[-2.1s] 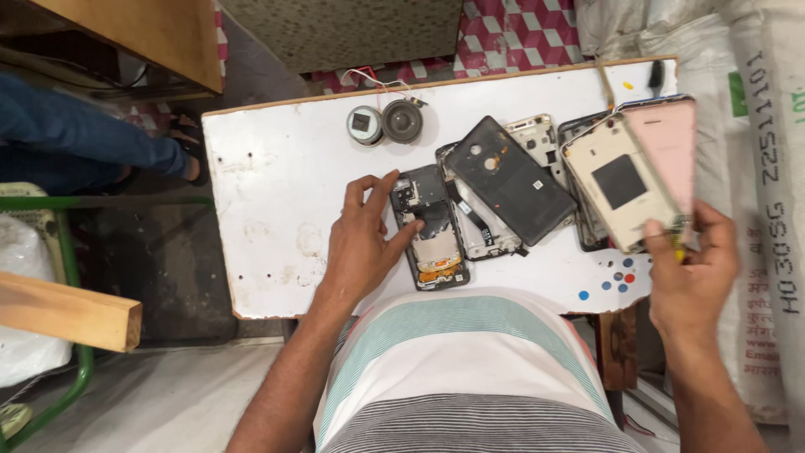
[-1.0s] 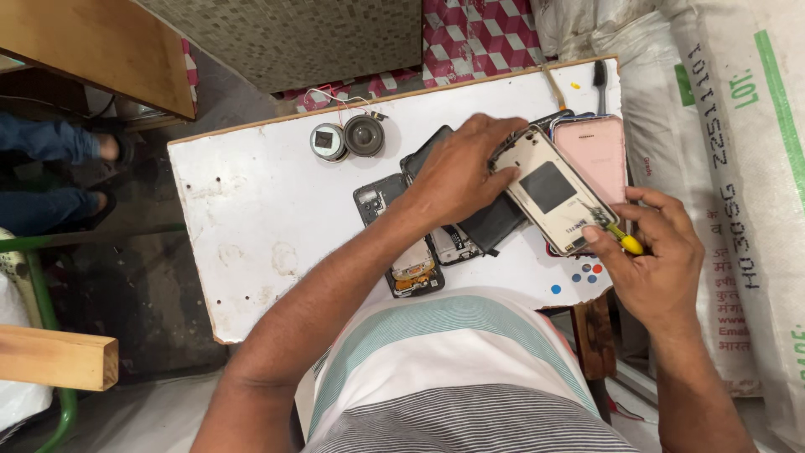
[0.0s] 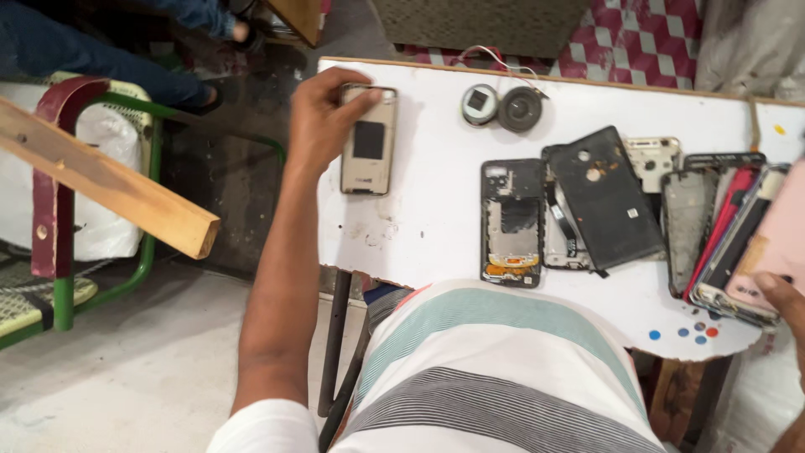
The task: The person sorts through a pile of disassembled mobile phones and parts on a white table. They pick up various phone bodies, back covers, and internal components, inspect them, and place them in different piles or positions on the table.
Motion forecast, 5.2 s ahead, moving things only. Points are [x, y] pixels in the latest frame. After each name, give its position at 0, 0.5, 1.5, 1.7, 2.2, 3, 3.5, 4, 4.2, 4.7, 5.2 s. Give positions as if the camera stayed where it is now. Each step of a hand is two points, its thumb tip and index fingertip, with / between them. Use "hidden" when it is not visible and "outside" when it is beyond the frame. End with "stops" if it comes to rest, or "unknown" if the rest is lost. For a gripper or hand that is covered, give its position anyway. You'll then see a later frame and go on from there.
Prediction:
beige phone back cover with black square: [369, 140] [380, 120] [396, 146] [396, 146] [396, 146] hidden hidden hidden hidden hidden hidden
stack of phone covers with pink top: [777, 245] [739, 301] [326, 167] [319, 140] [350, 148] [321, 189] stops
yellow-handled screwdriver: hidden hidden [564, 214] [562, 244] [592, 247] [624, 230] [571, 279] [583, 272] [568, 271] [763, 289] [734, 281]
black phone frame with silver plate and orange flex: [512, 223] [512, 223] [512, 223] [512, 223] [512, 223] [512, 223] [481, 254] [472, 244] [479, 250] [685, 237] [663, 247]
left hand: [378, 95]/[369, 83] [386, 165]/[372, 106] [377, 198]/[322, 139] [372, 175]/[307, 121] [390, 182]/[337, 119] [486, 226]/[462, 162] [485, 262]/[460, 188] [469, 222]/[453, 212] [479, 227]/[472, 222] [333, 175]/[336, 170] [325, 179]/[314, 133]
right hand: [732, 262]/[773, 231] [741, 244]/[759, 212] [525, 244]/[518, 211] [539, 266]/[532, 239] [566, 268]/[560, 241] [588, 231]/[619, 204] [541, 282]/[557, 266] [547, 278]/[559, 253] [534, 283]/[547, 248] [701, 268]/[741, 251] [684, 282]/[726, 267]

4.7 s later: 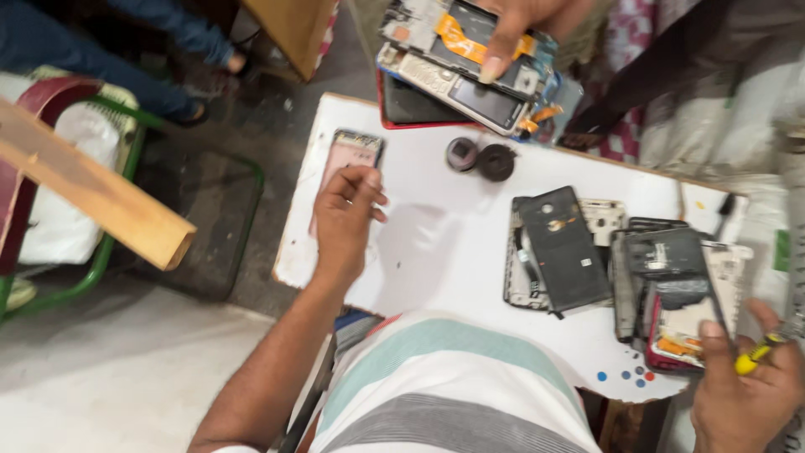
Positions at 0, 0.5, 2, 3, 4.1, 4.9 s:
yellow-handled screwdriver: [758, 352] [727, 343] hidden [635, 323] [754, 405] [758, 337]
black phone frame with silver plate and orange flex: [686, 296] [659, 303] [658, 315] [636, 290] [629, 337] [708, 274]
phone display with orange ribbon cable: hidden hidden [371, 167] [383, 154] stops
left hand: [377, 179]/[378, 175] [372, 180]/[361, 137] [350, 195]/[333, 163] [552, 297]/[570, 227] [618, 348]/[624, 305] [717, 237]/[708, 219]
right hand: [703, 325]/[740, 314] [681, 337]/[720, 329] [703, 334]/[688, 343] [591, 328]/[654, 283] [712, 381]/[755, 378] [733, 330]/[742, 310]

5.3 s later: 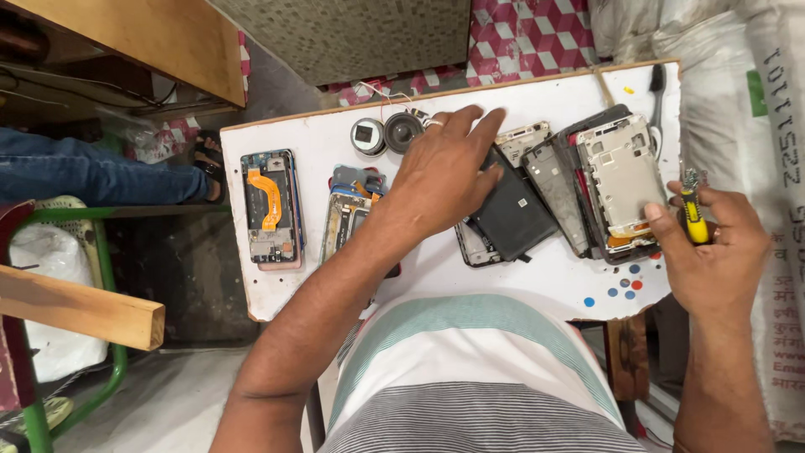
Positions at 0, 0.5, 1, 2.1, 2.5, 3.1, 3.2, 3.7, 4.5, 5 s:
yellow-handled screwdriver: [693, 211] [667, 211] [697, 210] [544, 278] [660, 275] outside outside [718, 222] [571, 271] [504, 269]
black phone frame with silver plate and orange flex: [624, 180] [621, 176] [624, 180] [626, 175] [626, 175] [619, 190] [619, 195] [546, 192] [506, 219] [465, 234]
black phone back cover: [509, 208] [521, 216] [522, 234] [517, 253] [573, 228] [763, 166] [760, 168] [648, 165] hidden hidden
silver phone frame with black ribbon cable: [477, 243] [484, 255] [481, 267] [519, 237] [588, 210] [703, 166] [701, 167] hidden hidden hidden
red phone back cover: [589, 195] hidden hidden hidden hidden [618, 255] [616, 266] [578, 202] [550, 199] [485, 225]
left hand: [500, 175]/[498, 109] [504, 224]/[486, 155] [504, 241]/[507, 168] [486, 245]/[501, 209] [510, 226]/[512, 164] [591, 204]/[574, 130] [597, 208]/[591, 127] [530, 195]/[536, 127] [499, 195]/[455, 127] [474, 170]/[470, 167]
right hand: [653, 208]/[679, 191] [617, 207]/[662, 184] [652, 210]/[696, 188] [541, 287]/[546, 235] [603, 278]/[617, 255] [749, 222]/[786, 192] [744, 216]/[783, 188] [658, 226]/[681, 210] [526, 271]/[554, 216] [488, 275]/[511, 209]

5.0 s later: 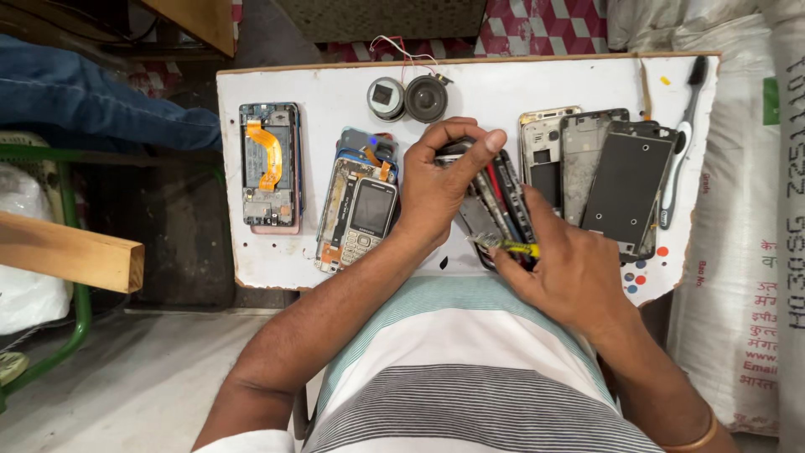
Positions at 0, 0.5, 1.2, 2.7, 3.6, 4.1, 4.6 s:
yellow-handled screwdriver: [514, 248] [727, 232] [666, 209] [673, 222] [593, 259] [615, 276] [739, 235]
black phone frame with silver plate and orange flex: [482, 208] [679, 190] [608, 168] [627, 179] [547, 241] [559, 254] [638, 209]
red phone back cover: [499, 201] [651, 267] [599, 242] [578, 241] [526, 238] [548, 259] [694, 187]
left hand: [498, 141]/[490, 139] [564, 228]/[536, 112] [561, 209]/[545, 104] [615, 210]/[633, 102] [527, 261]/[540, 195] [539, 278]/[555, 185] [587, 246]/[622, 87]
right hand: [496, 253]/[528, 187] [678, 242]/[684, 209] [621, 220]/[666, 186] [597, 238]/[641, 178] [564, 281]/[593, 224] [546, 299]/[617, 248] [659, 249]/[706, 227]

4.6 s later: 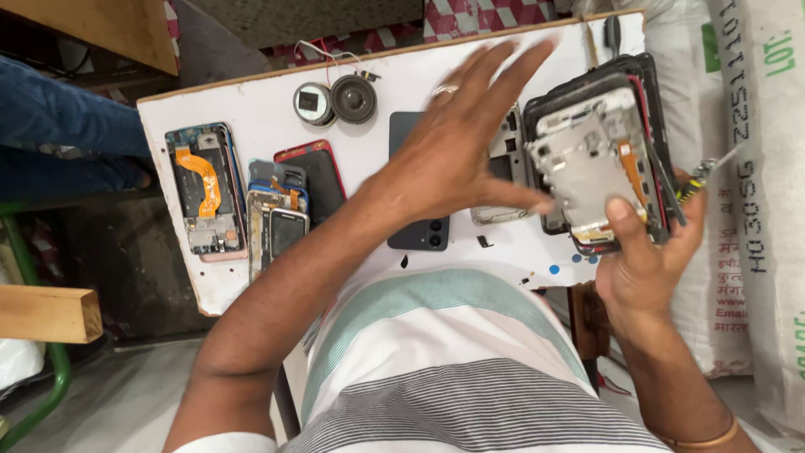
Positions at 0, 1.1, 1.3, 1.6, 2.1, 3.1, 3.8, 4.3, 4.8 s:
yellow-handled screwdriver: [694, 184] hidden hidden [674, 179] [717, 191] [622, 198] [704, 190] [584, 217] [735, 191]
black phone frame with silver plate and orange flex: [591, 170] [563, 152] [548, 165] [530, 146] [522, 139] [391, 76] [380, 112] [416, 140] [427, 139]
silver phone frame with black ribbon cable: hidden hidden [576, 182] [576, 182] [576, 182] [586, 152] [624, 134] [607, 149] [607, 149]
red phone back cover: [645, 138] [610, 146] [600, 145] [586, 143] [563, 141] [442, 68] [426, 109] [458, 136] [469, 130]
phone frame with copper patch: hidden hidden hidden hidden hidden hidden [547, 155] [551, 155] [642, 130]
left hand: [540, 219]/[544, 44] [569, 149]/[556, 15] [588, 173]/[555, 36] [562, 151]/[552, 42] [555, 110]/[511, 13] [378, 89]/outside [394, 102]/[306, 16] [431, 123]/[371, 37] [446, 125]/[382, 35]
right hand: [615, 211]/[663, 179] [643, 185]/[651, 153] [626, 193]/[654, 152] [668, 188]/[675, 152] [674, 188]/[696, 166] [578, 210]/[608, 178] [657, 182]/[687, 175] [550, 218]/[582, 188] [674, 197]/[687, 179]

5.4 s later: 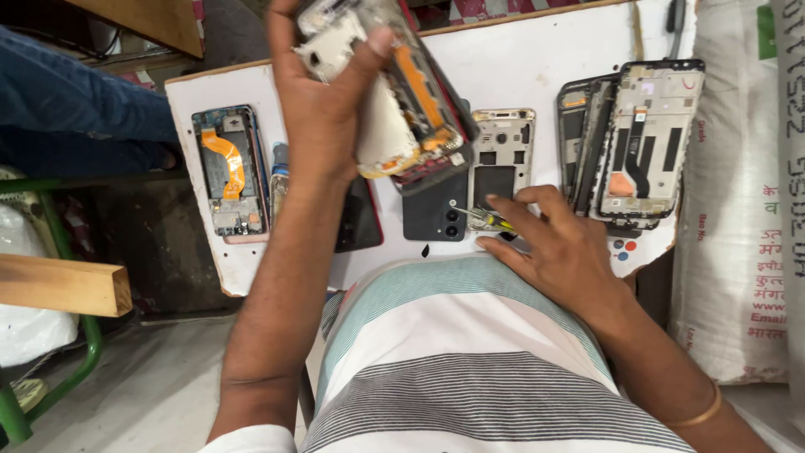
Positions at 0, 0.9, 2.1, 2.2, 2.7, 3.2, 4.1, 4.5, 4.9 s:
yellow-handled screwdriver: [491, 220] [665, 247] [594, 229] [663, 222] [695, 213] [659, 202] [551, 240] [537, 246] [511, 234]
black phone frame with silver plate and orange flex: [377, 94] [520, 126] [539, 144] [539, 144] [535, 141] [561, 119] [505, 156] stops
red phone back cover: [430, 169] [521, 205] [534, 216] [534, 216] [528, 212] hidden hidden hidden hidden
dark teal Vivo phone: [435, 201] [435, 201] [435, 201] [435, 201] [435, 201] [435, 201] [387, 205] [350, 249] [329, 277]
phone frame with copper patch: [649, 142] [649, 142] [649, 142] [649, 142] [636, 131] [644, 112] [622, 126] stops
left hand: [384, 41]/outside [555, 96]/[511, 36] [529, 96]/[525, 36] [500, 101]/[489, 34] [510, 244]/[540, 135] [534, 226]/[553, 125] [444, 204]/[420, 105] [444, 217]/[417, 146] [411, 360]/[385, 384]
right hand: [488, 243]/[500, 204] [642, 240]/[652, 228] [555, 236]/[590, 207] [587, 228]/[641, 197] [615, 255]/[673, 172] [609, 228]/[647, 151] [520, 249]/[529, 222] [511, 252]/[516, 229] [521, 249]/[493, 219]

